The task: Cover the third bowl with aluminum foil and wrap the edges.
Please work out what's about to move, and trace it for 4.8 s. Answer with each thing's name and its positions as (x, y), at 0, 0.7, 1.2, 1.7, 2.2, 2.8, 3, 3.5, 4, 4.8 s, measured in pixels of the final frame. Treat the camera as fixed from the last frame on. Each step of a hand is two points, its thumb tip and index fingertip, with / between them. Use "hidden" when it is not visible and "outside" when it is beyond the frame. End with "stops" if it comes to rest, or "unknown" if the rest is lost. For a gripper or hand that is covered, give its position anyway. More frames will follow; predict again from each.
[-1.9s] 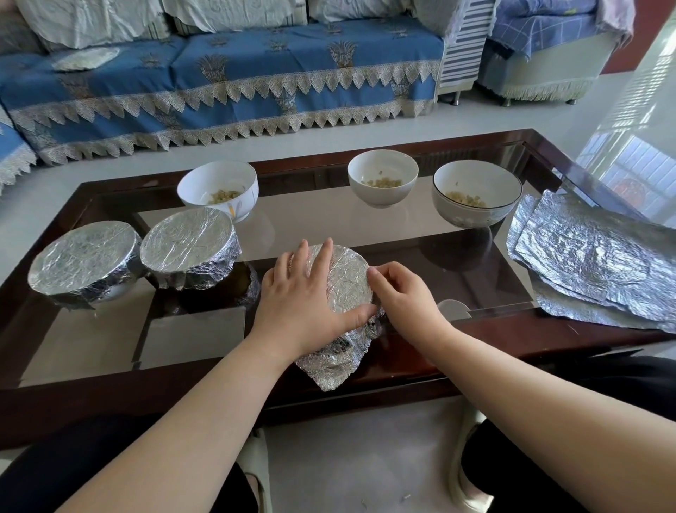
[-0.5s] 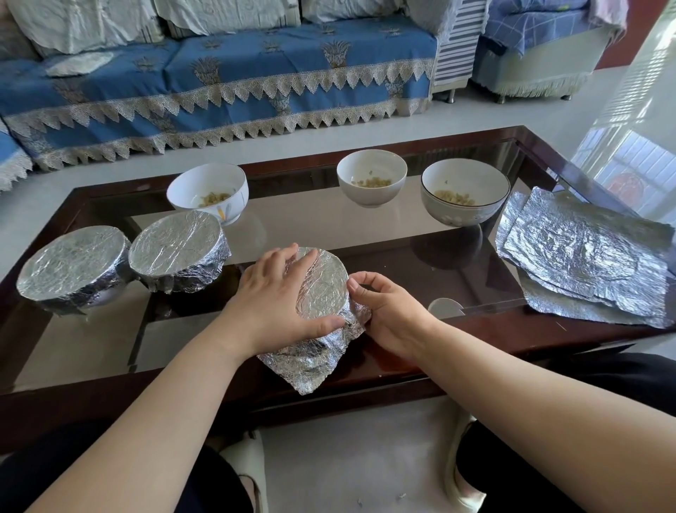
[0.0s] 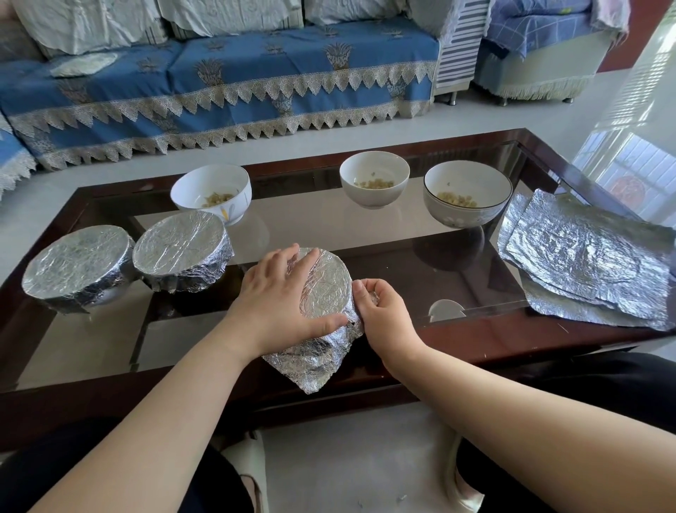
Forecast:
left hand: (344, 317)/(315, 245) (344, 314)/(314, 243) (345, 310)/(312, 242) (345, 308)/(312, 243) (345, 306)/(311, 242) (345, 305)/(309, 243) (345, 304)/(309, 242) (347, 299)/(302, 241) (345, 295)/(296, 242) (346, 305)/(293, 238)
right hand: (354, 280)/(349, 290) (357, 288)/(349, 292) (359, 285)/(354, 292) (355, 285)/(347, 284) (355, 268)/(345, 284) (347, 265)/(343, 290) (347, 268)/(345, 291) (338, 262)/(337, 283) (332, 268)/(331, 279) (324, 251)/(341, 268)

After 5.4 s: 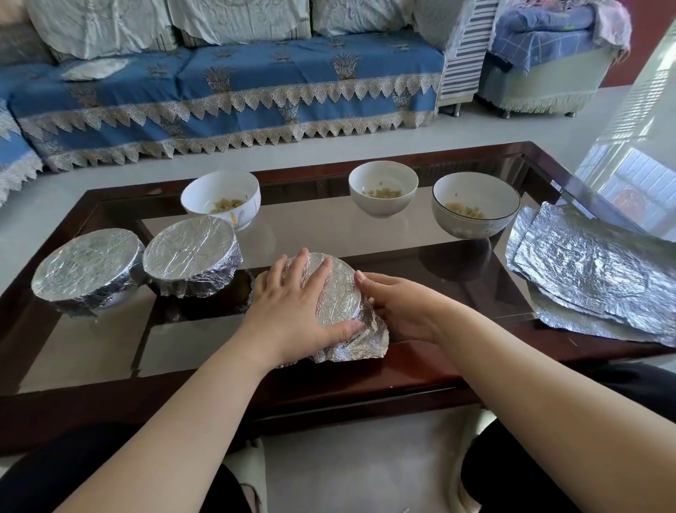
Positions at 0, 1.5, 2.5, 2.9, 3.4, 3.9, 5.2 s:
left hand: (358, 322)/(328, 254) (355, 319)/(323, 252) (356, 317)/(322, 253) (356, 317)/(322, 253) (356, 318)/(310, 257) stops
right hand: (353, 276)/(337, 282) (352, 270)/(354, 289) (371, 272)/(360, 276) (367, 269)/(353, 288) (340, 278)/(343, 280) (358, 296)/(341, 291) (363, 280)/(358, 275)

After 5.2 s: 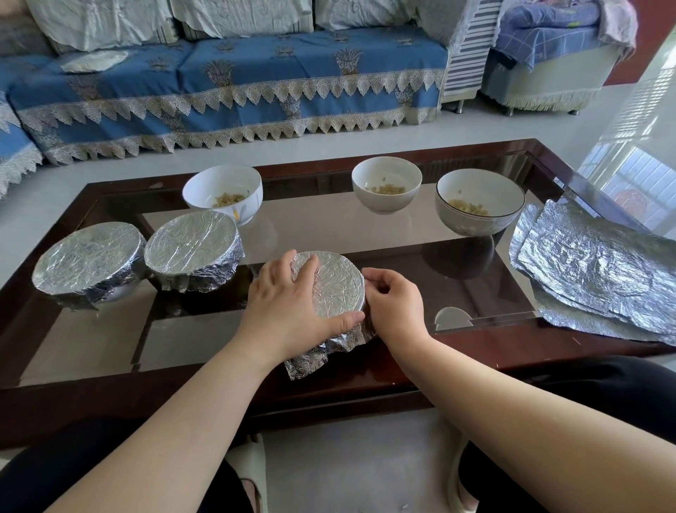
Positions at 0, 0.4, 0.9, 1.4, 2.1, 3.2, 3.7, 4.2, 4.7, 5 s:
left hand: (358, 312)/(313, 251) (368, 302)/(315, 247) (374, 327)/(348, 253) (362, 318)/(339, 251) (357, 317)/(338, 252) (360, 313)/(336, 253) (360, 311)/(335, 252) (361, 310)/(336, 253) (362, 309)/(335, 252) (367, 305)/(312, 240)
right hand: (366, 276)/(361, 271) (361, 268)/(359, 281) (356, 265)/(358, 286) (362, 283)/(346, 279) (362, 273)/(356, 286) (360, 266)/(349, 281) (349, 264)/(346, 288) (350, 270)/(359, 293) (355, 265)/(342, 289) (343, 267)/(338, 284)

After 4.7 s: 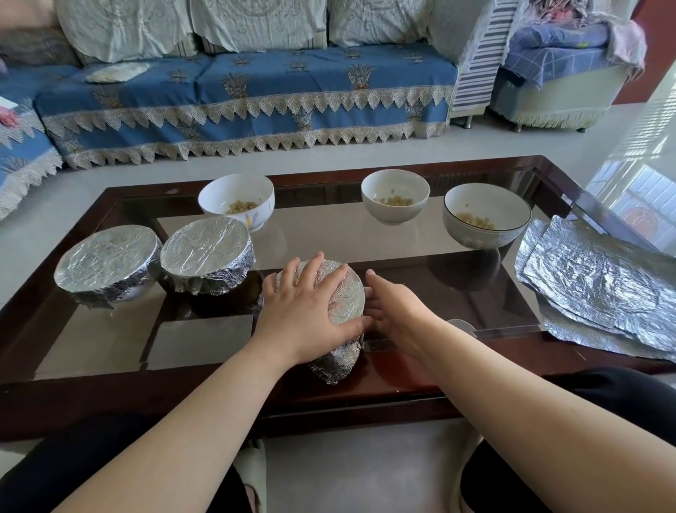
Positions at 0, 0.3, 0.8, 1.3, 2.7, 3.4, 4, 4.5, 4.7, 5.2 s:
foil-covered bowl: (321, 307) (323, 306) (332, 310) (333, 312) (330, 299) (332, 295) (331, 294) (326, 291) (324, 291) (318, 297)
left hand: (370, 316)/(344, 259) (375, 312)/(322, 248) (352, 347)/(312, 260) (354, 348)/(303, 258) (363, 314)/(303, 257) (364, 311)/(303, 256) (365, 312)/(304, 257) (360, 306)/(294, 254) (359, 308)/(294, 251) (334, 331)/(284, 259)
right hand: (363, 273)/(349, 297) (351, 275)/(346, 291) (349, 260)/(346, 285) (371, 292)/(365, 300) (366, 270)/(363, 285) (370, 282)/(354, 277) (366, 277)/(363, 279) (378, 280)/(372, 277) (369, 286)/(365, 291) (341, 324)/(355, 298)

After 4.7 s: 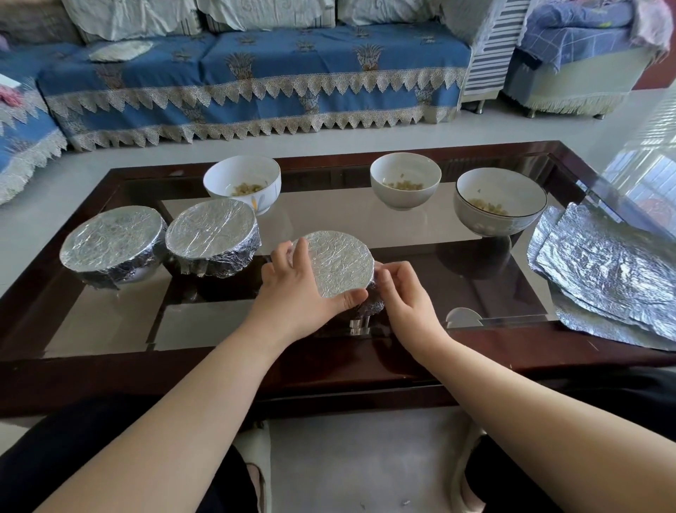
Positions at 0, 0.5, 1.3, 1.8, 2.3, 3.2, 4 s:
left hand: (367, 293)/(301, 235) (342, 316)/(290, 243) (341, 314)/(282, 231) (340, 313)/(286, 232) (342, 313)/(285, 229) (357, 299)/(292, 231) (354, 296)/(291, 229)
right hand: (378, 271)/(373, 277) (348, 309)/(362, 284) (368, 263)/(368, 274) (368, 258)/(360, 259) (367, 259)/(363, 252) (384, 244)/(354, 263) (376, 265)/(363, 259)

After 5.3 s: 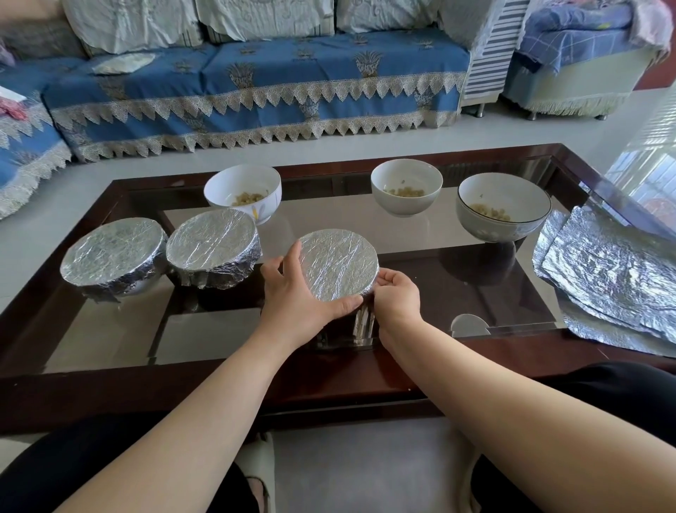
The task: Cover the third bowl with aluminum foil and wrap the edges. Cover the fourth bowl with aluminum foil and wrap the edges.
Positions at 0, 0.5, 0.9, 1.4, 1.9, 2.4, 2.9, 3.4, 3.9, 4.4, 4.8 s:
foil-covered bowl: (336, 274) (332, 274) (332, 273) (328, 249) (331, 230) (325, 222) (297, 189) (290, 192) stops
white bowl with yellow pattern: (243, 194) (243, 194) (243, 194) (243, 194) (242, 184) (241, 153) (238, 160) (349, 265) (357, 282) stops
left hand: (359, 300)/(297, 238) (356, 299)/(283, 233) (356, 295)/(278, 230) (287, 201)/(266, 193) (270, 194)/(279, 194) (257, 188)/(270, 178) (234, 203)/(238, 202) (308, 258)/(314, 283) (316, 261)/(312, 290) (314, 218)/(307, 249) (326, 214)/(321, 241)
right hand: (369, 293)/(364, 276) (383, 299)/(356, 283) (361, 261)/(355, 286) (353, 246)/(351, 258) (357, 230)/(355, 243) (351, 222)/(355, 236) (306, 180)/(307, 208) (410, 218)/(389, 269) (422, 250)/(409, 291) (537, 261)/(563, 242) (541, 280)/(570, 259)

